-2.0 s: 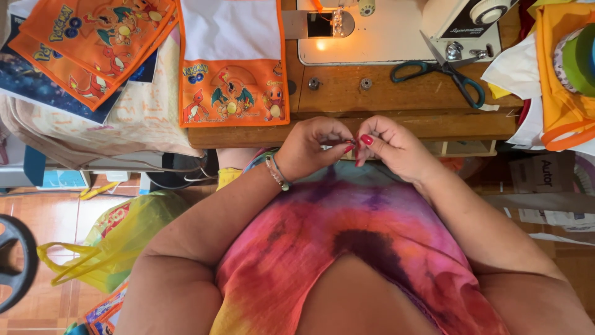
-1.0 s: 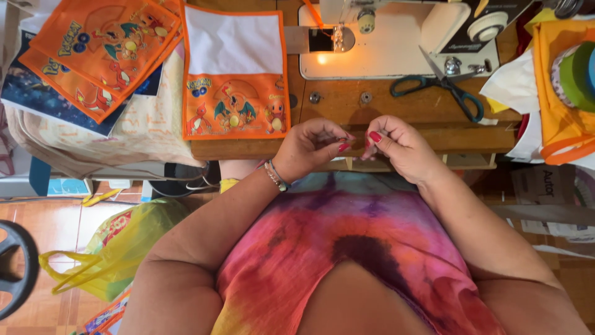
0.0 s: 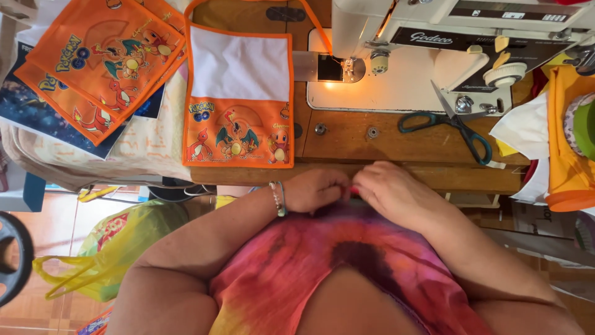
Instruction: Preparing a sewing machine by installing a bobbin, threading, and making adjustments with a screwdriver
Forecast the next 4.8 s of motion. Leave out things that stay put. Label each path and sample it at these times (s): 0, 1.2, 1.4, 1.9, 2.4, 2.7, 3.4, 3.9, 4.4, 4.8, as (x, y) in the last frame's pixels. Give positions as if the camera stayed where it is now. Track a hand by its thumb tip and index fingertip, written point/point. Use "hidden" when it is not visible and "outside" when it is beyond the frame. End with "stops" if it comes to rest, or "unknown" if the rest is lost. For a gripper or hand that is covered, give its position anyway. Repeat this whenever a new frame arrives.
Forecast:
small metal bobbin with orange thread: hidden hidden hidden hidden hidden (353, 169) (353, 157) (351, 156) stops
left hand: (343, 188)/(350, 193) (350, 218)/(339, 228) (349, 221)/(340, 229) (334, 175)/(346, 177) (339, 164)/(362, 158) (342, 164)/(364, 148) (347, 164)/(357, 137) (346, 163)/(353, 138) (346, 161)/(348, 150) (347, 164)/(346, 158)
right hand: (356, 188)/(359, 190) (440, 163)/(458, 188) (496, 156)/(501, 177) (505, 204)/(507, 207) (489, 205)/(481, 185) (362, 180)/(362, 163) (354, 161)/(355, 147) (351, 163)/(353, 148) stops

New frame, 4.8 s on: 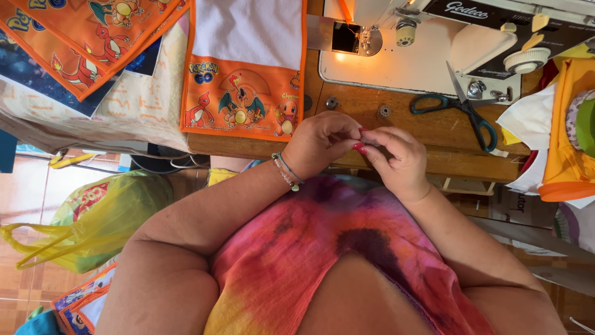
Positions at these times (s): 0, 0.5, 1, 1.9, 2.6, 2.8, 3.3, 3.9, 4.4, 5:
small metal bobbin with orange thread: (361, 137) (363, 139) (365, 138) (368, 137) (367, 141) (371, 137) (371, 143) (373, 143) (378, 136) (380, 133)
left hand: (358, 141)/(359, 135) (360, 139)/(357, 134) (358, 141)/(354, 137) (358, 145)/(356, 144) (341, 115)/(338, 114) (348, 141)/(348, 138) (349, 133)/(340, 135) (342, 118)/(331, 138) (339, 185)/(320, 189) (332, 171)/(311, 170)
right hand: (362, 143)/(364, 129) (362, 144)/(366, 132) (367, 142)/(370, 126) (371, 141)/(371, 128) (367, 144)/(368, 131) (371, 141)/(374, 129) (373, 147)/(375, 134) (375, 145)/(376, 132) (379, 141)/(382, 128) (382, 139)/(385, 126)

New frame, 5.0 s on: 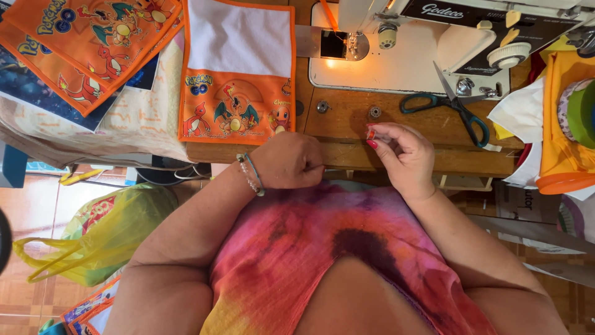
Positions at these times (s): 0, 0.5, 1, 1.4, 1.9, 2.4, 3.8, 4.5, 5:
small metal bobbin with orange thread: (370, 133) (370, 132) (370, 132) (377, 135) (353, 162) hidden hidden (336, 126) (336, 129)
left hand: (324, 171)/(304, 171) (322, 148)/(293, 161) (330, 113)/(310, 123) (278, 117)/(267, 121) (236, 168)/(229, 144) (377, 153)/(381, 144) (335, 139)/(336, 125) stops
right hand: (372, 139)/(374, 126) (372, 138)/(376, 126) (371, 137)/(374, 126) (378, 142)/(381, 129) (356, 164)/(351, 156) (379, 155)/(370, 138) (560, 12)/(563, 12) (354, 128)/(359, 128) (355, 122)/(356, 124)

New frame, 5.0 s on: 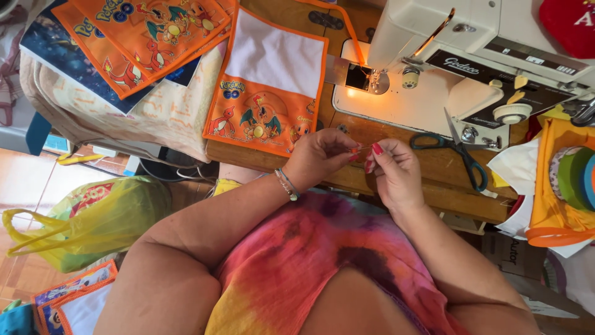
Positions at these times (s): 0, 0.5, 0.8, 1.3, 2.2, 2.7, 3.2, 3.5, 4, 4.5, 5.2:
small metal bobbin with orange thread: (356, 151) (356, 152) (357, 151) (356, 150) (345, 143) (350, 150) (352, 152) (354, 153) (356, 149) (350, 154) (352, 156)
left hand: (355, 156)/(358, 144) (356, 157)/(359, 146) (358, 157)/(359, 146) (356, 156)/(357, 146) (346, 146)/(348, 136) (347, 152)/(349, 147) (350, 155)/(352, 148) (352, 155)/(353, 151) (351, 148)/(355, 142) (345, 153)/(350, 147) (341, 140)/(346, 135)
right hand: (374, 147)/(375, 149) (373, 146)/(372, 149) (370, 146)/(370, 151) (368, 149)/(368, 152) (383, 182)/(381, 185) (563, 101)/(550, 109) outside outside (339, 169)/(347, 136) (356, 154)/(354, 155) (353, 160)/(350, 165)

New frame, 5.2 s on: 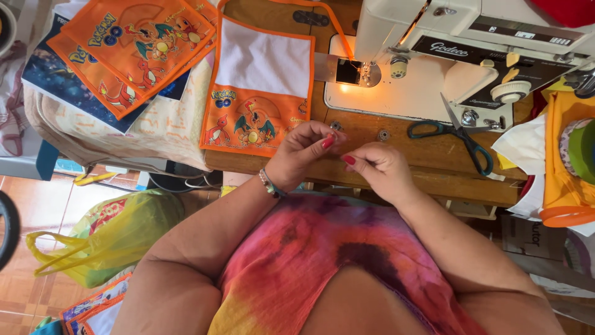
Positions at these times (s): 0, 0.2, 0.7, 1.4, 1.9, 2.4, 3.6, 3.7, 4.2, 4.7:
small metal bobbin with orange thread: (344, 153) (344, 154) (346, 155) (347, 157) (360, 147) (413, 146) (364, 158) hidden hidden hidden
silver metal bobbin case: (336, 126) (336, 126) (336, 126) (336, 126) (336, 126) (338, 127) (358, 152) (356, 152) (352, 151) (353, 161)
left hand: (330, 138)/(335, 133) (329, 139)/(334, 138) (343, 150)/(345, 156) (342, 152)/(341, 154) (339, 167)/(342, 167) (336, 139)/(335, 128) (355, 153)/(364, 140) (353, 150)/(359, 137) (349, 146)/(355, 144) (349, 154)/(352, 154)
right hand: (346, 157)/(343, 163) (337, 169)/(334, 170) (341, 160)/(346, 142) (345, 161)/(347, 147) (362, 155)/(358, 145) (415, 151)/(420, 135) (370, 159)/(369, 153) (370, 159)/(369, 155) (374, 154)/(375, 153) (369, 145)/(371, 145)

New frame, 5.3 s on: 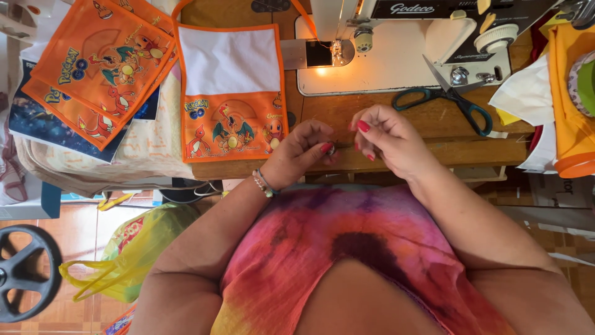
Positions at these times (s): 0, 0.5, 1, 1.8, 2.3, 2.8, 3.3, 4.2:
silver metal bobbin case: (330, 150) (334, 145) (331, 151) (337, 154) (341, 156) (339, 162) (338, 168) (318, 46)
left hand: (326, 145)/(332, 134) (334, 152)/(339, 130) (337, 162)/(339, 141) (340, 156)/(346, 147) (347, 167)/(350, 141) (344, 173)/(342, 155) (342, 178)/(340, 161) (318, 63)/(311, 61)
right hand: (360, 126)/(361, 130) (343, 145)/(347, 135) (347, 152)/(351, 154) (342, 154)/(336, 113) (343, 163)/(343, 150) (346, 163)/(347, 154) (347, 167)/(344, 161) (370, 131)/(361, 121)

